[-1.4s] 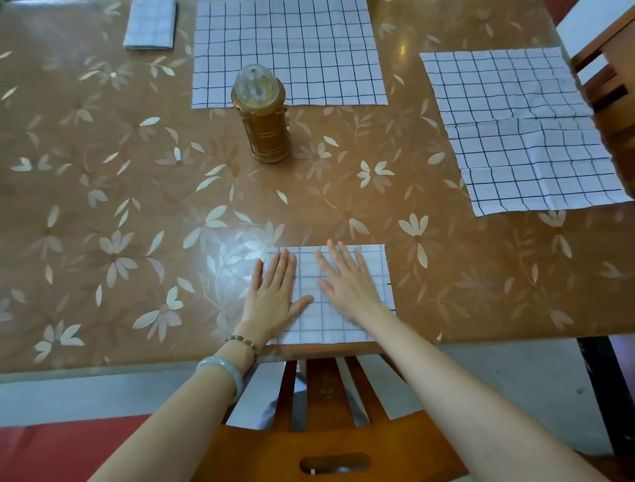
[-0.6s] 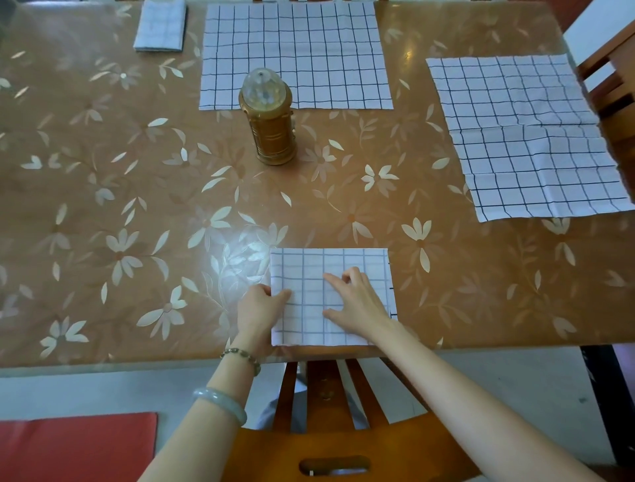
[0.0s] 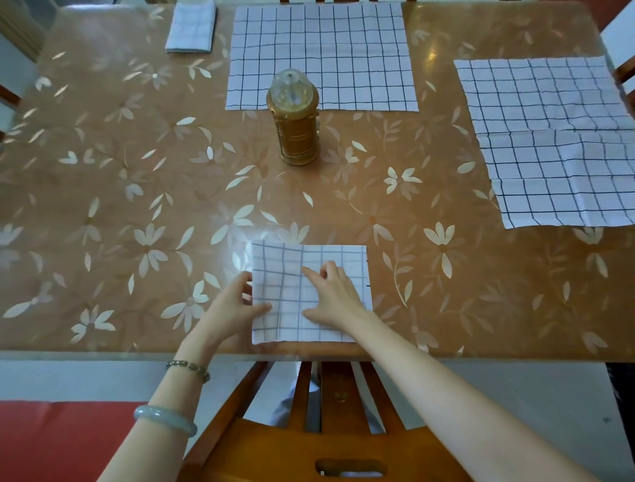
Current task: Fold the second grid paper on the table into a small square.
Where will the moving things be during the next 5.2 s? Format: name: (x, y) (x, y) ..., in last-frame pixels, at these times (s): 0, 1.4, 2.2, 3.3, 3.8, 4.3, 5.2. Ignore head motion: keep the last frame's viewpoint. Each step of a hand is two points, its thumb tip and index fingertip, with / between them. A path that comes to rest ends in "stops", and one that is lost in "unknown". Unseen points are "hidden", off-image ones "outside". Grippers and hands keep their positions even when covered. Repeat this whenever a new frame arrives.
white grid paper: (311, 293) (344, 292) (341, 292) (301, 332) (80, 409) outside outside
left hand: (270, 302)/(264, 283) (339, 294)/(321, 251) (323, 341)/(312, 285) (296, 323)/(303, 317) (50, 479)/(72, 437) outside outside
right hand: (304, 308)/(303, 264) (357, 271)/(358, 253) (350, 278)/(361, 250) (324, 288)/(315, 275) (97, 358)/(102, 351) outside outside

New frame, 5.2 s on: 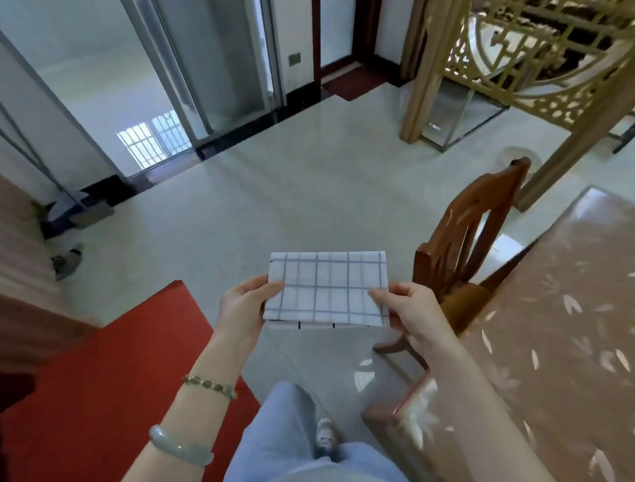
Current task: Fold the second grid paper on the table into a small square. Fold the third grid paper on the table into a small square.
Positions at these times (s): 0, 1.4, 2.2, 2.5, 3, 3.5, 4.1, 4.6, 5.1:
white grid paper: (326, 289) (488, 112) outside outside outside outside outside outside outside
left hand: (282, 289)/(285, 280) (471, 77)/(473, 82) outside outside outside outside outside outside outside
right hand: (369, 292)/(367, 288) (516, 92)/(508, 100) outside outside outside outside outside outside outside

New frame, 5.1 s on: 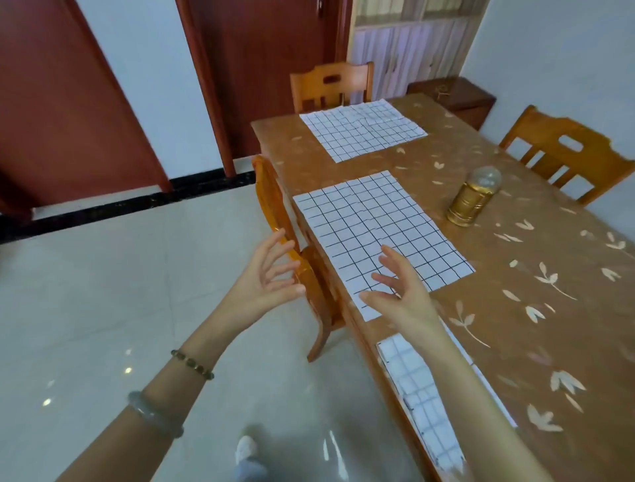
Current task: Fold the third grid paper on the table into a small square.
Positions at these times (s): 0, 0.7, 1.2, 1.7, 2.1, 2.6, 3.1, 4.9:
white grid paper: (379, 237) (379, 237) (379, 237) (379, 237) (379, 237) (367, 249) stops
left hand: (310, 284)/(286, 228) (276, 188)/(281, 151) (317, 177)/(335, 145) (349, 170)/(373, 148) (377, 173)/(381, 163) (385, 179)/(386, 171) (387, 178)/(388, 175) unknown
right hand: (359, 293)/(379, 245) (308, 205)/(343, 179) (339, 189)/(374, 167) (368, 195)/(395, 183) (433, 241)/(448, 239) (465, 274)/(471, 271) (467, 266)/(467, 259) (397, 294)/(396, 291)

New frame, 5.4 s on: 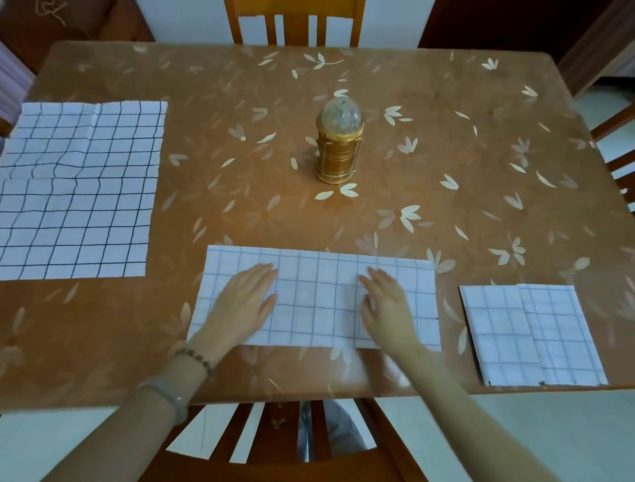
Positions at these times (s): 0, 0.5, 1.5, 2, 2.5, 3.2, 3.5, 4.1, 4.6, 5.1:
white grid paper: (316, 298) (316, 299) (318, 300) (320, 298) (301, 291) (258, 294) stops
left hand: (274, 293)/(272, 274) (301, 282)/(291, 258) (316, 332)/(320, 256) (316, 333)/(320, 254) (304, 327)/(295, 250) (223, 298)/(213, 289) (204, 298)/(202, 296) (214, 297)/(205, 293) (220, 287)/(196, 279) (260, 284)/(254, 257)
right hand: (370, 299)/(364, 282) (323, 281)/(332, 264) (407, 278)/(416, 270) (424, 280)/(422, 277) (329, 234)/(330, 234) (205, 265)/(214, 272) (284, 288)/(284, 274) (294, 288)/(304, 269) (294, 291)/(302, 273) (268, 281)/(269, 261)

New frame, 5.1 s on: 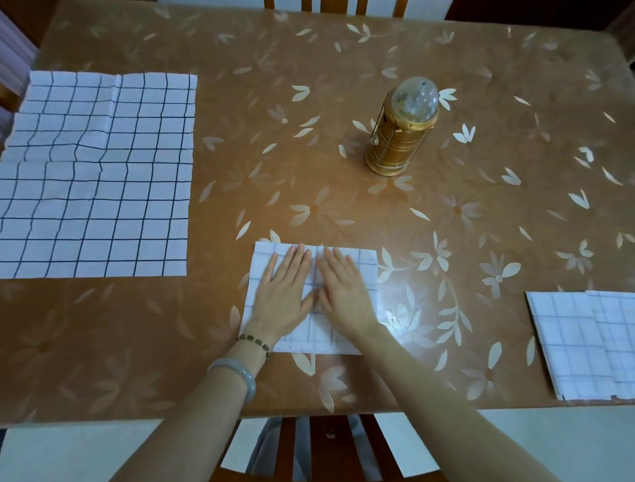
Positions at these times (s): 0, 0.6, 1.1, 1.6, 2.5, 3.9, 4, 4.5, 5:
white grid paper: (311, 297) (311, 298) (313, 299) (313, 299) (274, 290) (276, 295) stops
left hand: (312, 287)/(302, 255) (291, 292)/(270, 240) (298, 299)/(274, 233) (315, 338)/(314, 257) (260, 271)/(259, 288) (275, 291)/(271, 252) (276, 292)/(270, 252) (277, 295)/(271, 252) (277, 273)/(274, 243)
right hand: (324, 285)/(321, 262) (357, 277)/(368, 260) (364, 317)/(371, 286) (365, 305)/(374, 306) (252, 290)/(258, 294) (288, 339)/(297, 299) (286, 359)/(292, 314) (300, 273)/(310, 248) (287, 366)/(295, 324)

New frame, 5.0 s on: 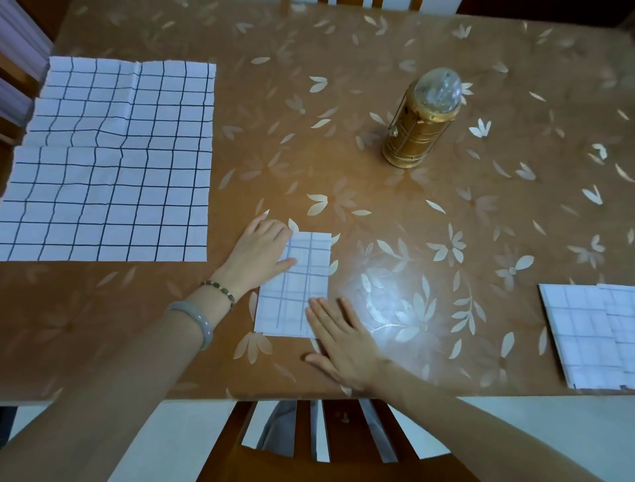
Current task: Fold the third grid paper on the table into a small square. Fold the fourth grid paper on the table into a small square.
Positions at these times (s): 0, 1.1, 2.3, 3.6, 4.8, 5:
white grid paper: (295, 284) (442, 301) outside outside outside hidden
left hand: (297, 261)/(293, 231) (393, 251)/(393, 251) outside outside unknown
right hand: (307, 351)/(313, 311) (444, 336)/(435, 311) outside outside unknown

